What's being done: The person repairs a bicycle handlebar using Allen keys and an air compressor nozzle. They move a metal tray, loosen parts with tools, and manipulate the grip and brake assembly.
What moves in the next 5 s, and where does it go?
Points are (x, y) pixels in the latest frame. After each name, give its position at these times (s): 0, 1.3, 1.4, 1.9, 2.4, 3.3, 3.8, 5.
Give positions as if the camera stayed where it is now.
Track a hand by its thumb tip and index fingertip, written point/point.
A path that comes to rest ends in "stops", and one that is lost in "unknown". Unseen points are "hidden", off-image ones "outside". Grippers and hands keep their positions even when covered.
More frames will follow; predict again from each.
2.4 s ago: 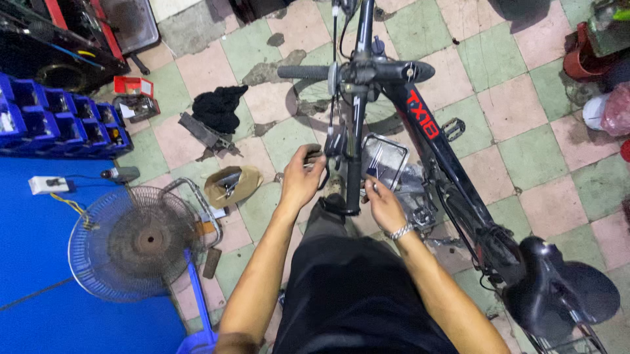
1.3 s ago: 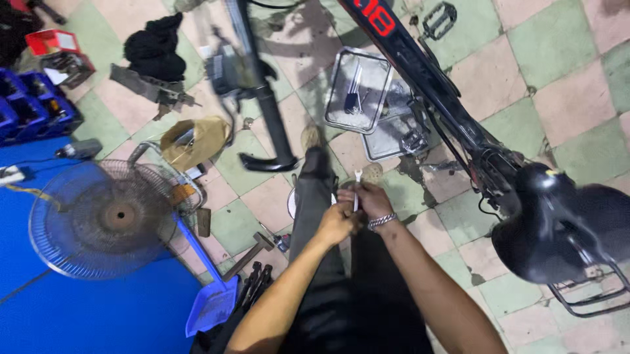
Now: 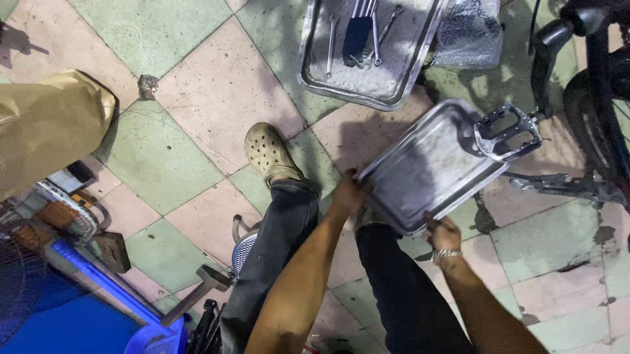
small metal tray: (433, 165) (216, 42) stops
Allen key set in holder: (358, 34) outside hidden hidden hidden hidden hidden hidden
left hand: (369, 183)/(356, 171) outside unknown
right hand: (428, 209)/(427, 214) outside unknown

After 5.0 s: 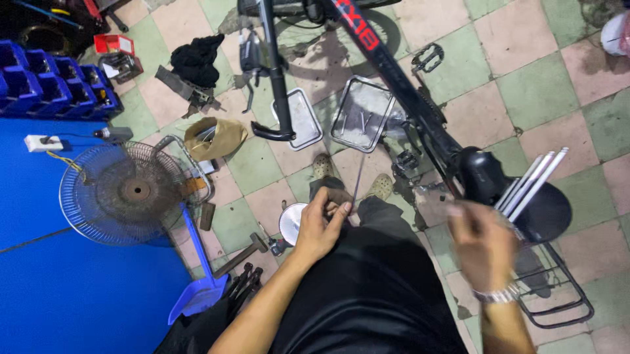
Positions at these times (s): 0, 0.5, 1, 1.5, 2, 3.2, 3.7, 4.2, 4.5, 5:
Allen key set in holder: (522, 192) (464, 191) stops
single Allen key: (356, 185) (287, 161) (293, 157) (288, 138) (289, 142) (279, 171) (277, 166) (292, 145) (287, 138) (285, 126)
left hand: (348, 206)/(345, 202) (281, 157)/(282, 157) (271, 120)/(264, 104) (279, 121)/(272, 104) (277, 121)/(271, 102) (277, 121)/(272, 104) (276, 121)/(271, 105) (286, 124)/(272, 102) (284, 126)/(270, 100) (280, 126)/(268, 99)
right hand: (448, 210)/(455, 205) (288, 166)/(289, 159) (288, 143)/(292, 143) (287, 138)/(292, 143) (290, 137)/(285, 146) (289, 138)/(289, 149) (286, 139)/(286, 147) (302, 136)/(289, 151) (289, 141)/(303, 144) (286, 127)/(294, 129)

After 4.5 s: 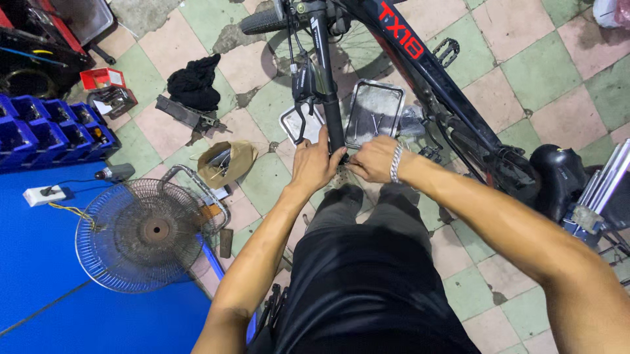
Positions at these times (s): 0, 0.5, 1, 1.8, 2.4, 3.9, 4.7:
single Allen key: (346, 162) (354, 152) (366, 182) (357, 177) (363, 182) (368, 179) (363, 184)
left hand: (343, 151)/(324, 126) (345, 152)/(328, 126) (359, 174)/(367, 181) (348, 172)/(353, 184) (382, 193)/(369, 193) (395, 183)/(378, 187) (364, 200)/(357, 189)
right hand: (351, 166)/(364, 166) (357, 154)/(362, 154) (383, 197)/(376, 198) (362, 183)/(360, 181) (356, 173)/(358, 178) (354, 165)/(355, 174) (356, 164)/(356, 170)

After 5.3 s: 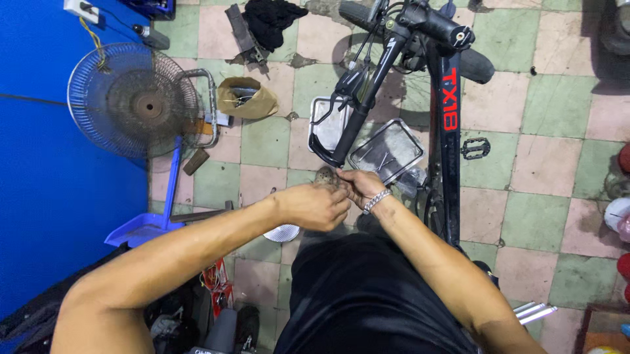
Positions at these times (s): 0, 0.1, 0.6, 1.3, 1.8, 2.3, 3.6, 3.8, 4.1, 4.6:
left hand: (337, 216)/(335, 205) (338, 208)/(338, 195) (339, 197)/(332, 193) (333, 201)/(342, 205) (332, 216)/(335, 206) (332, 185)/(333, 169) (341, 217)/(341, 204) (344, 205)/(363, 185) (326, 192)/(327, 179) (325, 225)/(340, 200)

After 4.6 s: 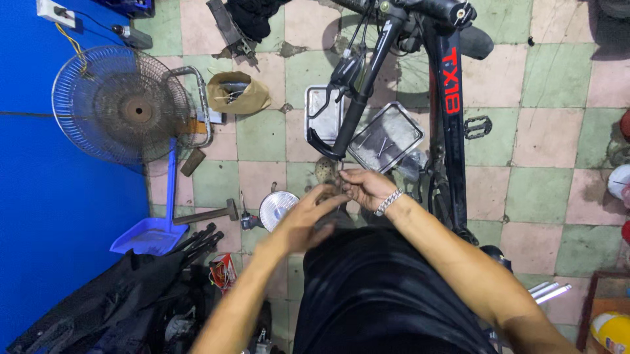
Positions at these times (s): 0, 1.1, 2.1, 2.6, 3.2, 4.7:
single Allen key: (342, 181) (340, 191) (337, 200) (366, 147) hidden hidden
curved black bar end: (322, 146) (322, 146) (321, 145) (321, 145) (321, 149) (303, 161)
left hand: (332, 225)/(346, 199) (339, 206)/(343, 194) (320, 146)/(322, 146) (322, 134)/(331, 148) (312, 127)/(318, 136) (297, 147)/(300, 149)
right hand: (345, 171)/(340, 176) (345, 175)/(337, 180) (338, 178)/(336, 186) (359, 139)/(360, 141) (341, 115)/(347, 119) (377, 137)/(366, 143)

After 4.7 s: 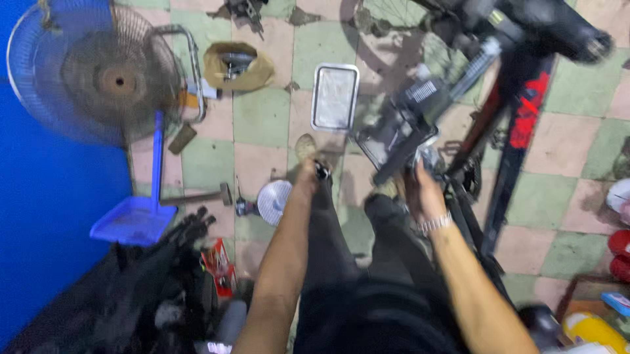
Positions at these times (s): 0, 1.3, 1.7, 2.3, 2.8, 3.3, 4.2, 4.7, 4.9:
single Allen key: hidden hidden hidden (421, 168) (412, 182) (443, 164) (393, 221) (315, 134) hidden
curved black bar end: (321, 170) (336, 117) stops
left hand: (314, 151)/(317, 154) (433, 157)/(409, 142) (428, 154)/(410, 159) (379, 165)/(389, 155) (376, 183)/(381, 175) (389, 189)/(386, 175) (357, 216)/(351, 206) (313, 148)/(312, 149) (312, 136)/(305, 139)
right hand: (419, 166)/(404, 169) (466, 93)/(471, 76) (459, 75)/(461, 79) (438, 141)/(421, 148) (433, 146)/(420, 149) (432, 144)/(430, 153) (416, 203)/(390, 208) (317, 147)/(325, 145) (307, 154)/(314, 157)

